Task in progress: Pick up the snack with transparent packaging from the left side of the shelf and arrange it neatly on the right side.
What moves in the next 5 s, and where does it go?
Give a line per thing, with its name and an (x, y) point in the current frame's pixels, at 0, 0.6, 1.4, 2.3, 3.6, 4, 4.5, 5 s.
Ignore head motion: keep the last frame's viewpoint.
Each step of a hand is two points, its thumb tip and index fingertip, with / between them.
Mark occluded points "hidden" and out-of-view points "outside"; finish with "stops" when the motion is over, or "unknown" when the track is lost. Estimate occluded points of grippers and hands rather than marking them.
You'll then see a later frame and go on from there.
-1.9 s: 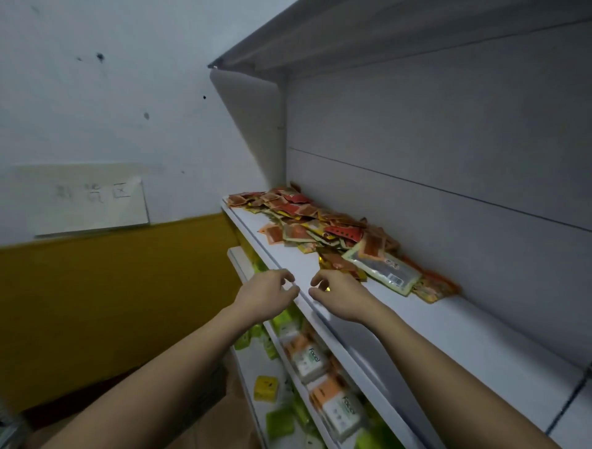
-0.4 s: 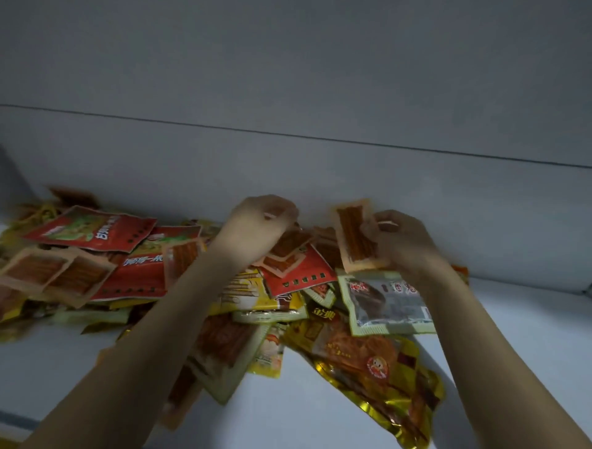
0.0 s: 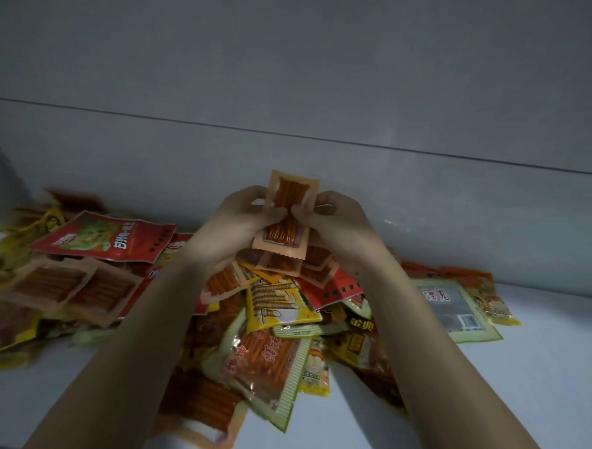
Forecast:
small orange-edged snack packet: (288, 213) (255, 221) (241, 224) (224, 214) (217, 212) (216, 212) (215, 207) (260, 195)
small orange-edged snack packet: (278, 262) (278, 262) (292, 257) (252, 226) (238, 213) (238, 211) (235, 205) (282, 197)
small orange-edged snack packet: (317, 256) (317, 256) hidden (294, 248) (253, 221) (252, 219) (248, 210) (295, 211)
small orange-edged snack packet: (318, 273) (318, 273) (318, 273) (318, 273) (310, 266) (301, 268) (295, 205) (331, 229)
left hand: (286, 210)/(285, 203) (243, 219)/(250, 211) (235, 215)/(240, 206) (238, 215)/(235, 206) (244, 220)/(232, 204) (243, 221)/(233, 204) (241, 212)/(229, 196) (291, 208)/(275, 187)
right hand: (293, 204)/(299, 206) (295, 241)/(309, 220) (279, 234)/(284, 220) (305, 240)/(321, 249) (287, 251)/(302, 248) (287, 257)/(296, 240) (305, 195)/(299, 192) (339, 213)/(337, 217)

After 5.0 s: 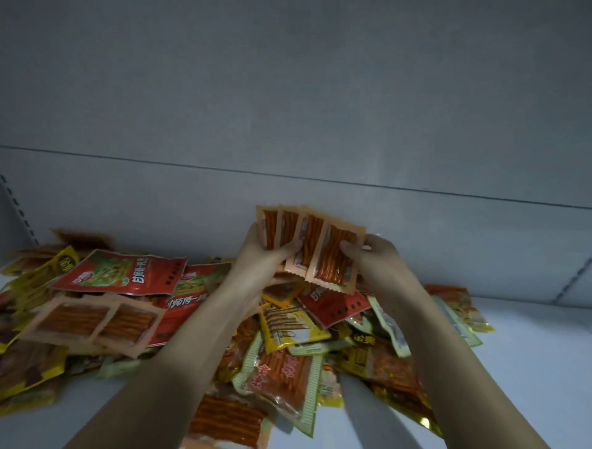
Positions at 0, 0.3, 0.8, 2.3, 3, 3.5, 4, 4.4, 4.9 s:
small orange-edged snack packet: (269, 228) (418, 280) outside outside outside outside outside outside outside
small orange-edged snack packet: (290, 229) (441, 280) outside outside outside outside outside outside outside
small orange-edged snack packet: (310, 241) (476, 307) outside outside outside outside outside outside outside
small orange-edged snack packet: (337, 255) (491, 315) outside outside outside outside outside stops
left hand: (303, 239)/(287, 221) (422, 285)/(420, 266) outside outside outside outside outside outside outside
right hand: (342, 241)/(339, 244) (488, 292)/(474, 291) outside outside outside outside outside outside outside

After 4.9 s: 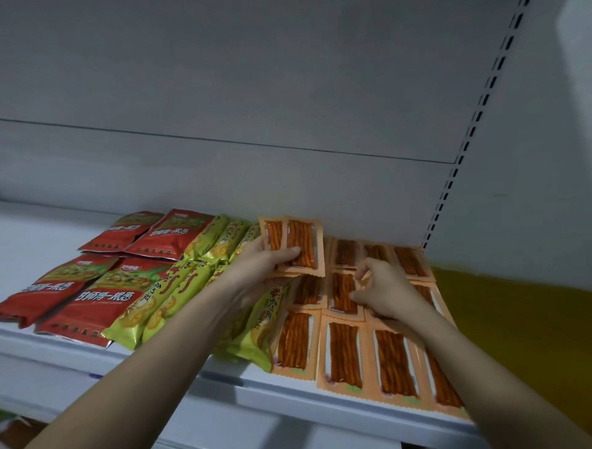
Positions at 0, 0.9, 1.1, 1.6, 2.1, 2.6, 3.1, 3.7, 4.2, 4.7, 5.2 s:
small orange-edged snack packet: (274, 236) (329, 259) (342, 268) (379, 276) (429, 302) (427, 304) (444, 308) hidden hidden hidden hidden
small orange-edged snack packet: (302, 245) (394, 284) (389, 298) (401, 304) (401, 304) (401, 304) (401, 304) hidden hidden hidden hidden
left hand: (300, 252)/(301, 243) (329, 260)/(332, 259) (340, 267)/(341, 267) (377, 275)/(363, 269) (389, 307)/(393, 289) (388, 306)/(393, 288) (273, 270)/(268, 265) outside outside outside outside
right hand: (350, 293)/(357, 280) (400, 279)/(398, 269) (388, 291)/(396, 284) (382, 267)/(389, 255) (432, 296)/(440, 282) (430, 297)/(443, 302) (281, 263)/(285, 265) outside outside outside outside

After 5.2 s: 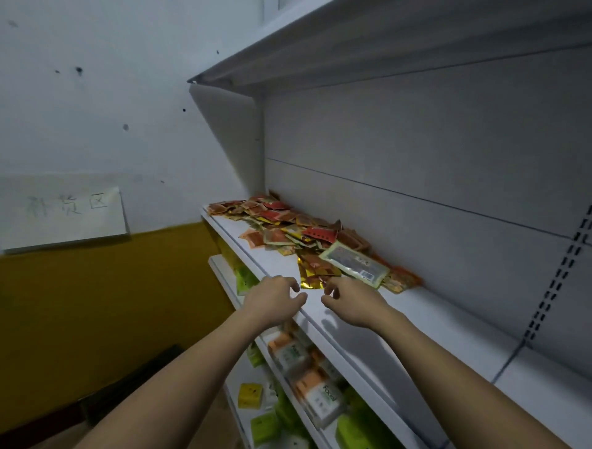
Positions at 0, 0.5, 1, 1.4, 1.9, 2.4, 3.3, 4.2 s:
clear green-edged spicy strip pack: (354, 264) (354, 264) (346, 257) (319, 231) (264, 219) (265, 229) (234, 245) (240, 232)
clear green-edged spicy strip pack: (278, 237) (278, 237) (278, 237) (278, 237) (278, 237) (275, 237) (260, 254) (249, 235)
left hand: (307, 290)/(298, 287) (292, 264)/(293, 263) (300, 253)/(303, 253) (293, 227)/(297, 225) (260, 211)/(259, 207) (261, 221)/(263, 217) (231, 236)/(237, 234) (247, 232)/(251, 224)
right hand: (322, 295)/(325, 293) (326, 265)/(322, 267) (345, 264)/(340, 257) (321, 222)/(315, 222) (290, 219)/(286, 222) (279, 240)/(286, 233) (262, 264)/(271, 252) (292, 244)/(295, 244)

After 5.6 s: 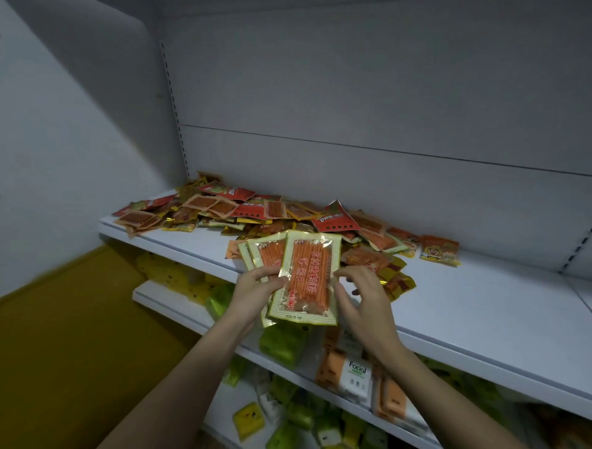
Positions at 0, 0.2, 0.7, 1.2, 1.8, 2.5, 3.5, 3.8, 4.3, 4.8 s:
clear green-edged spicy strip pack: (250, 264) (249, 270) (282, 284) (444, 349) outside outside outside outside outside outside
clear green-edged spicy strip pack: (270, 264) (271, 268) (304, 282) (448, 332) outside outside outside outside outside outside
clear green-edged spicy strip pack: (308, 278) (309, 291) (339, 298) (505, 365) outside outside outside stops
left hand: (287, 282)/(284, 272) (286, 290)/(287, 281) (317, 293)/(315, 262) (482, 361)/(430, 290) outside outside outside outside outside outside
right hand: (333, 280)/(331, 274) (327, 281)/(338, 274) (341, 303)/(365, 276) (521, 380)/(563, 347) outside outside outside outside outside outside

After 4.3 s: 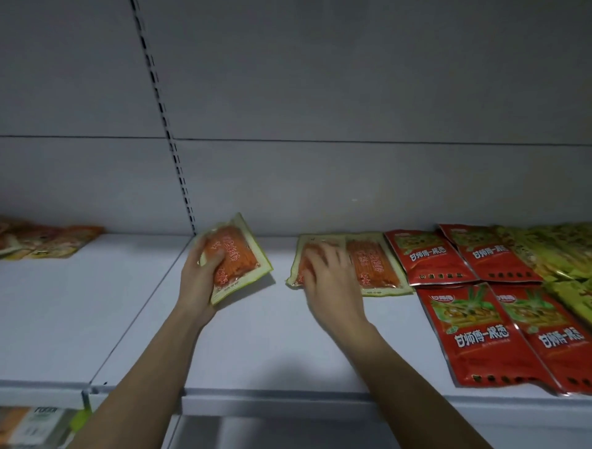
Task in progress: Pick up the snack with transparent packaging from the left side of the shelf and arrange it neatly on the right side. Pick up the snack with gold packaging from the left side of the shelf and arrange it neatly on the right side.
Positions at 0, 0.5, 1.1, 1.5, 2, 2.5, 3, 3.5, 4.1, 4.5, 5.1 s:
clear green-edged spicy strip pack: (231, 259) (248, 271) (250, 279) (287, 301) (391, 369) (409, 365) (422, 370) (424, 390) hidden hidden hidden
left hand: (225, 253)/(216, 233) (247, 261)/(241, 236) (259, 264)/(253, 238) (274, 276)/(266, 247) (319, 316)/(314, 286) (328, 313)/(325, 285) (326, 308)/(327, 284) (92, 383)/(91, 369) outside outside outside
right hand: (312, 269)/(310, 255) (304, 285)/(300, 272) (286, 267)/(288, 253) (314, 276)/(317, 256) (370, 330)/(372, 294) (381, 369)/(372, 325) (374, 341)/(369, 306) (122, 381)/(129, 377) outside outside outside

